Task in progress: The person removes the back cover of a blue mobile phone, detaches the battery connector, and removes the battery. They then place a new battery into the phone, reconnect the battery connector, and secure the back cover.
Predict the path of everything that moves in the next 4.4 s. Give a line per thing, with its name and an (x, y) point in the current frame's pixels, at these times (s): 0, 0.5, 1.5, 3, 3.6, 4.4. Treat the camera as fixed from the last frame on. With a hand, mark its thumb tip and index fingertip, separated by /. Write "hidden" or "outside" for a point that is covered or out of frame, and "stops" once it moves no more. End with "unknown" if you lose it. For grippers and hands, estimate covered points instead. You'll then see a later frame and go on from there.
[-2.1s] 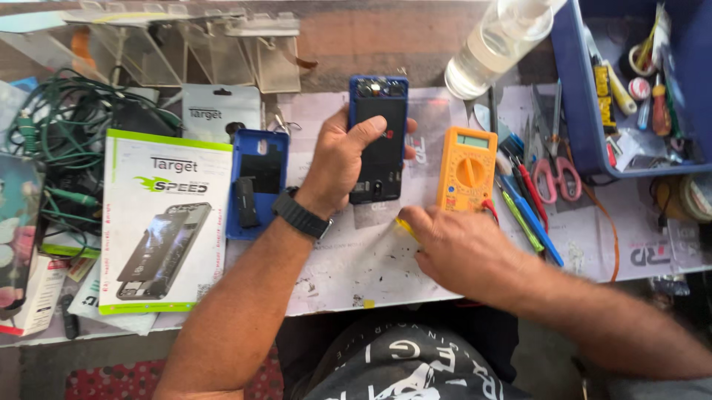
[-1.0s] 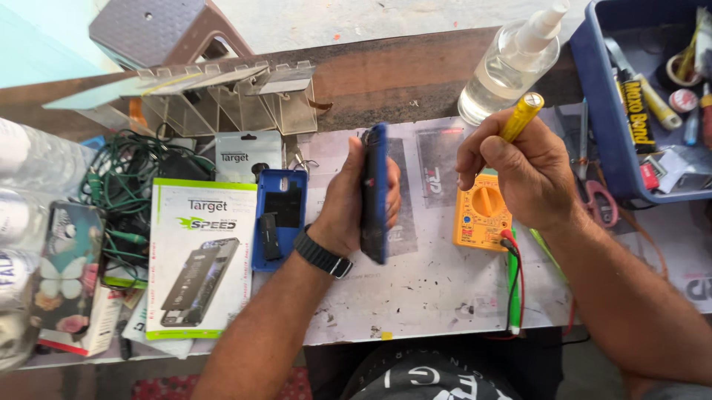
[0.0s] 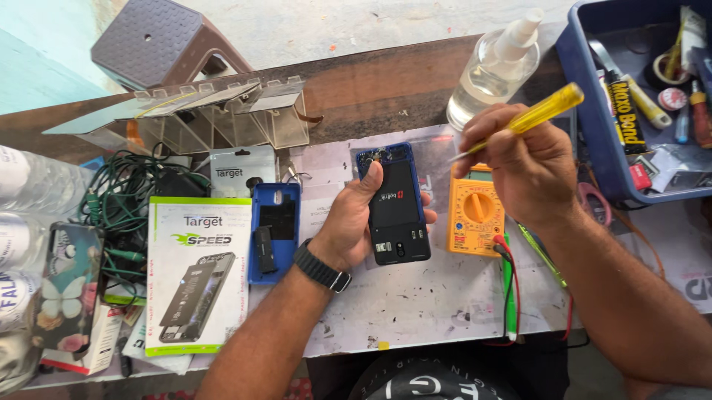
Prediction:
blue mobile phone: (394, 204) (399, 216) (412, 232) stops
yellow screwdriver: (521, 124) (479, 154) (457, 168) stops
left hand: (370, 163)/(410, 180) (410, 210)/(424, 183) (419, 231)/(440, 201) stops
right hand: (501, 140)/(478, 141) (458, 175)/(456, 155) (426, 190)/(424, 187) stops

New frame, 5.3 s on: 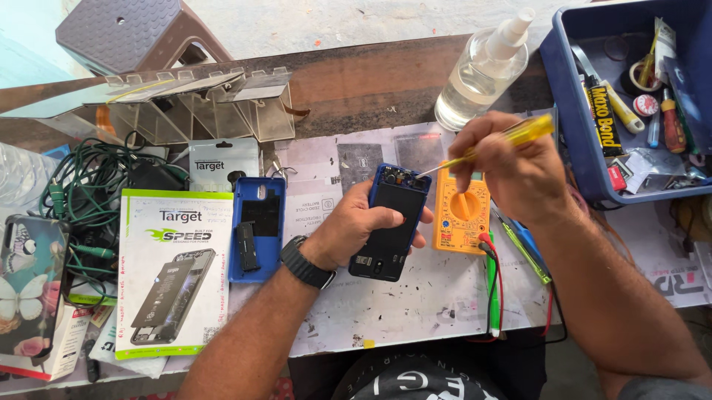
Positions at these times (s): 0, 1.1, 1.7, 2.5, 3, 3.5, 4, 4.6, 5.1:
yellow screwdriver: (492, 148) (461, 172) (466, 170) (461, 162) (455, 154) (454, 153) (453, 151) (456, 158) (451, 148)
left hand: (397, 219)/(416, 193) (403, 218)/(416, 194) (374, 174)/(421, 197) stops
right hand: (500, 144)/(464, 152) (431, 185)/(428, 181) (427, 181)/(432, 180) (418, 177)/(438, 171) (418, 174)/(432, 166) stops

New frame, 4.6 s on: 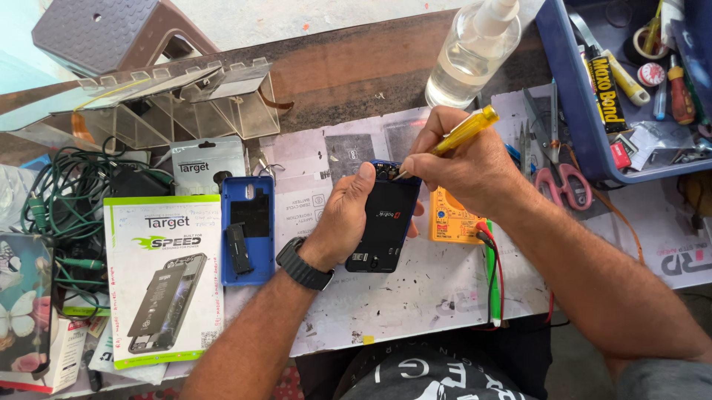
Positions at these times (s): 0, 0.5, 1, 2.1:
yellow screwdriver: (448, 142) (443, 132) (440, 134) (437, 132)

